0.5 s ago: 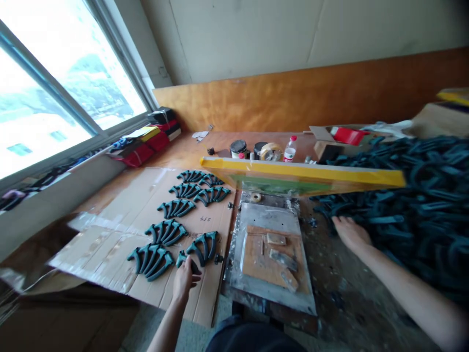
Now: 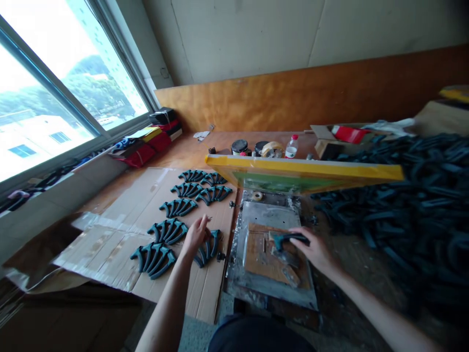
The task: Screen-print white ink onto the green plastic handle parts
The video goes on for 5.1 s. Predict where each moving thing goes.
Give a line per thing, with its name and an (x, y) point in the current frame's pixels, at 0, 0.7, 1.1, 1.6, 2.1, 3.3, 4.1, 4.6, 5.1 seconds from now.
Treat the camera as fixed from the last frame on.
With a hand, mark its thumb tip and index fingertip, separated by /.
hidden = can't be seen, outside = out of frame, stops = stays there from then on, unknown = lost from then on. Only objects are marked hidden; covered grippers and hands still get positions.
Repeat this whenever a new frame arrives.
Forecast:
screen-printing frame with green mesh: (289, 176) (266, 248) (266, 247) (265, 249) (286, 184) (296, 177) (296, 177) (296, 177) (271, 235)
ink-covered squeegee: hidden (273, 213) (277, 260) (268, 233) hidden hidden hidden hidden (278, 193)
bunch of green plastic handles: (208, 245) (208, 245) (208, 245) (208, 245) (208, 245) (208, 245) (207, 222) (209, 209) (211, 214)
green plastic handle: (188, 257) (191, 256) (191, 256) (191, 256) (191, 256) (191, 256) (192, 223) (195, 211) (196, 213)
green plastic handle: (290, 238) hidden hidden hidden (279, 246) (183, 264) (186, 230) (188, 214) (191, 217)
green plastic handle: hidden hidden hidden hidden hidden (317, 224) (272, 245) (268, 242) hidden
right hand: (296, 235)/(291, 230) (283, 218)/(283, 205) (284, 256)/(282, 263) (277, 241)/(269, 235) (292, 228)/(299, 231) (313, 228)/(315, 220) (277, 248)/(271, 241) (270, 250)/(263, 238) (305, 222)/(299, 216)

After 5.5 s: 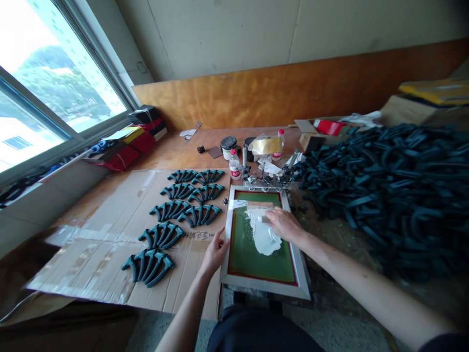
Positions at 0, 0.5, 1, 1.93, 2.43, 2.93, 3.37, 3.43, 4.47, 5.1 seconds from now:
screen-printing frame with green mesh: (262, 239) (262, 239) (270, 224) (278, 169) (278, 169) (268, 239) (261, 240) (261, 240) (282, 178) (284, 168)
ink-covered squeegee: (265, 218) (268, 248) (271, 192) (271, 192) (271, 192) (271, 192) (267, 236) (270, 246) hidden hidden
green plastic handle: hidden hidden hidden (353, 213) (289, 224) hidden hidden hidden (273, 237) (201, 245)
left hand: (229, 239)/(225, 228) (228, 239)/(225, 229) (213, 207)/(223, 210) unknown
right hand: (268, 222)/(267, 224) (277, 244)/(271, 248) (295, 187)/(293, 183) (352, 203)/(344, 201) (300, 225)/(295, 223) unknown

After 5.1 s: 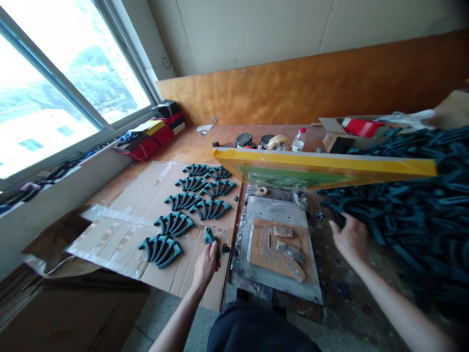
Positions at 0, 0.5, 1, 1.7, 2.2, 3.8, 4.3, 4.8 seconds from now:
screen-printing frame with green mesh: (304, 170) (304, 170) (276, 241) (271, 242) (273, 244) (293, 173) (293, 173) (292, 168)
ink-covered squeegee: hidden hidden (281, 198) (279, 241) (279, 206) hidden hidden hidden
green plastic handle: (209, 239) (207, 252) stops
green plastic handle: (338, 217) (293, 234) hidden hidden hidden hidden hidden hidden
green plastic handle: hidden hidden hidden hidden hidden (378, 213) (301, 235) (282, 240)
left hand: (219, 244)/(222, 252) (219, 216)/(218, 217) (225, 219)/(231, 217) (232, 237)/(231, 228) (231, 231)/(228, 220) unknown
right hand: (330, 222)/(339, 216) (302, 239)/(292, 230) (315, 225)/(304, 217) (289, 245)/(283, 249) (280, 211)/(275, 193) (378, 213)/(374, 212) (298, 237)/(296, 233) (287, 243)/(278, 240)

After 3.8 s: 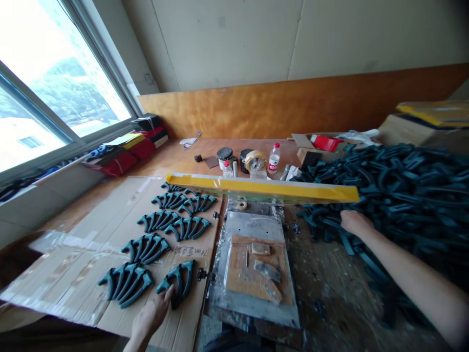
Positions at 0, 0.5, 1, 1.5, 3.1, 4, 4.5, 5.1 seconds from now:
screen-printing frame with green mesh: (260, 193) (260, 193) (260, 187) (250, 256) (265, 204) (270, 184) (270, 184) (250, 263)
green plastic handle: (344, 223) (275, 253) (258, 259) hidden (260, 260) hidden hidden (150, 305)
right hand: (345, 223)/(342, 223) (272, 255)/(271, 250) (263, 261)/(254, 259) unknown

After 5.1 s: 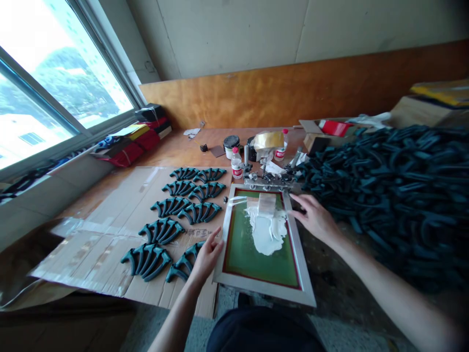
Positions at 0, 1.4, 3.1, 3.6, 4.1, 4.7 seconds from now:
screen-printing frame with green mesh: (262, 242) (280, 197) (276, 166) (276, 166) (276, 166) (268, 232)
green plastic handle: (201, 246) (201, 246) (204, 251) (213, 238) stops
green plastic handle: (192, 251) (192, 251) (196, 255) (204, 238) stops
green plastic handle: (184, 263) hidden (186, 261) (195, 237) stops
green plastic handle: (176, 274) hidden (175, 274) (186, 240) stops
green plastic handle: hidden (274, 236) (168, 290) (177, 247) stops
left hand: (223, 239)/(220, 229) (206, 178)/(219, 184) (204, 267)/(193, 263) (208, 253)/(202, 242) (207, 242)/(201, 230) (214, 208)/(224, 210)
right hand: (290, 211)/(288, 198) (293, 204)/(296, 208) unknown

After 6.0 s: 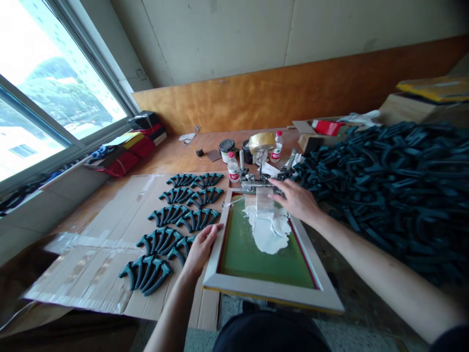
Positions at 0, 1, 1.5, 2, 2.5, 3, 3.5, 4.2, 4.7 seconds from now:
screen-printing frame with green mesh: (265, 244) (274, 170) (274, 170) (265, 245) (260, 242) (261, 244) (274, 193) (282, 169) (282, 169)
ink-covered squeegee: (265, 199) (265, 199) (265, 199) (265, 199) (265, 244) (270, 251) (263, 175) hidden hidden
green plastic handle: hidden (201, 270) (193, 284) stops
green plastic handle: hidden (338, 215) (284, 237) hidden hidden hidden (271, 242) (184, 279) (194, 292)
green plastic handle: hidden hidden hidden hidden hidden hidden hidden (320, 248) (271, 241)
left hand: (217, 226)/(221, 223) (214, 284)/(208, 280) (213, 198)/(219, 200) (217, 231)/(222, 227) (224, 247)/(223, 236) (224, 246)/(221, 234) (201, 186)/(217, 188) (197, 275)/(199, 286) (207, 213)/(212, 214)
right hand: (276, 192)/(273, 181) (341, 216)/(333, 215) (292, 235)/(280, 228) (298, 215)/(293, 209) (276, 241)/(272, 246) (273, 246)/(265, 244) unknown

